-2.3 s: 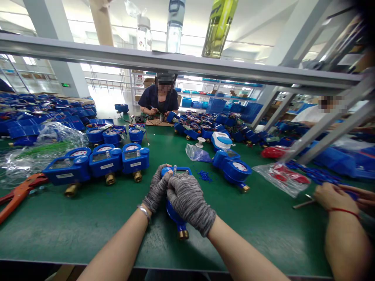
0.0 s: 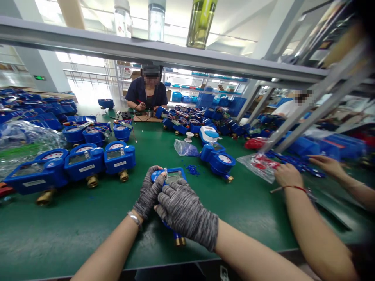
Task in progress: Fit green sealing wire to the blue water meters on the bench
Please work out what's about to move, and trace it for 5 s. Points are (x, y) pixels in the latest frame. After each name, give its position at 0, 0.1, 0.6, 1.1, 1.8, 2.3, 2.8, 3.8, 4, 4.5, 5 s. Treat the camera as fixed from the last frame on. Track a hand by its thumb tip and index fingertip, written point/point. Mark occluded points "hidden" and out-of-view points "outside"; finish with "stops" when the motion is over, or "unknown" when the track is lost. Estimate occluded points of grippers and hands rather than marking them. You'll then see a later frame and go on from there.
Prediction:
blue water meter: (171, 201) (172, 201) (179, 201) (166, 205) (163, 205) (163, 206) (164, 206) (167, 199) (169, 199) (172, 195) (170, 196)
left hand: (166, 173)/(163, 170) (166, 173)/(163, 170) (177, 180)/(172, 172) (169, 181)/(171, 175) (168, 182)/(170, 176) (168, 182)/(171, 176) (169, 183)/(172, 174) (154, 206)/(167, 188) (157, 196)/(167, 186) (168, 177)/(171, 180) (168, 177)/(171, 180)

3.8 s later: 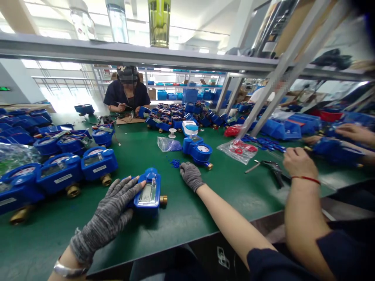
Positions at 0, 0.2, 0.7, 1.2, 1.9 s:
left hand: (132, 203)/(142, 184) (133, 193)/(143, 182) (143, 174)/(148, 177) stops
right hand: (182, 169)/(180, 169) (183, 167)/(182, 168) (181, 167)/(181, 169) (168, 187)/(167, 188) (165, 187)/(164, 186)

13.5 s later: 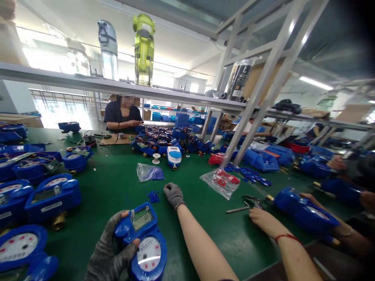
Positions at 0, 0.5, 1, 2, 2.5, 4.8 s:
blue water meter: (142, 242) (142, 221) stops
left hand: (136, 234)/(126, 214) (137, 214)/(128, 198) (137, 216)/(128, 198) stops
right hand: (165, 189)/(165, 188) (169, 191)/(170, 192) (174, 196)/(175, 195) (156, 205)/(156, 208) (157, 206)/(156, 203) unknown

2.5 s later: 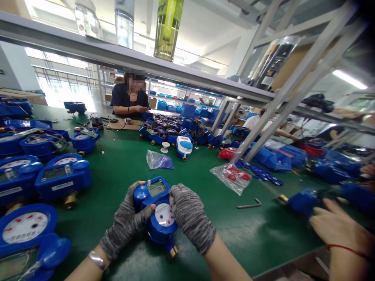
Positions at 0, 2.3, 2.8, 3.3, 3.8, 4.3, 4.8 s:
left hand: (152, 203)/(142, 184) (151, 204)/(142, 185) (152, 204)/(142, 185) (143, 197)/(143, 185) (146, 197)/(143, 184) (145, 198)/(141, 186) (140, 192)/(140, 181)

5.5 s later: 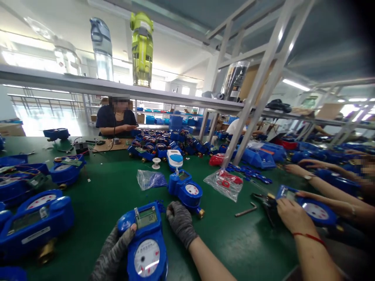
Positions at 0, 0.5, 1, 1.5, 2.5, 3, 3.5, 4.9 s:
blue water meter: (145, 242) (140, 246) (138, 248) (143, 246) (141, 250) (140, 262) hidden (146, 234)
left hand: (130, 219)/(133, 213) (137, 227)/(135, 219) (131, 251)/(125, 230) (140, 228)/(137, 222) (137, 219)/(138, 207) (138, 240)/(136, 218) unknown
right hand: (169, 211)/(167, 211) (170, 218)/(168, 218) (176, 218)/(173, 218) (165, 218)/(162, 217) (156, 219)/(156, 216) (170, 226)/(163, 218) (165, 209)/(164, 209) (170, 224)/(167, 226)

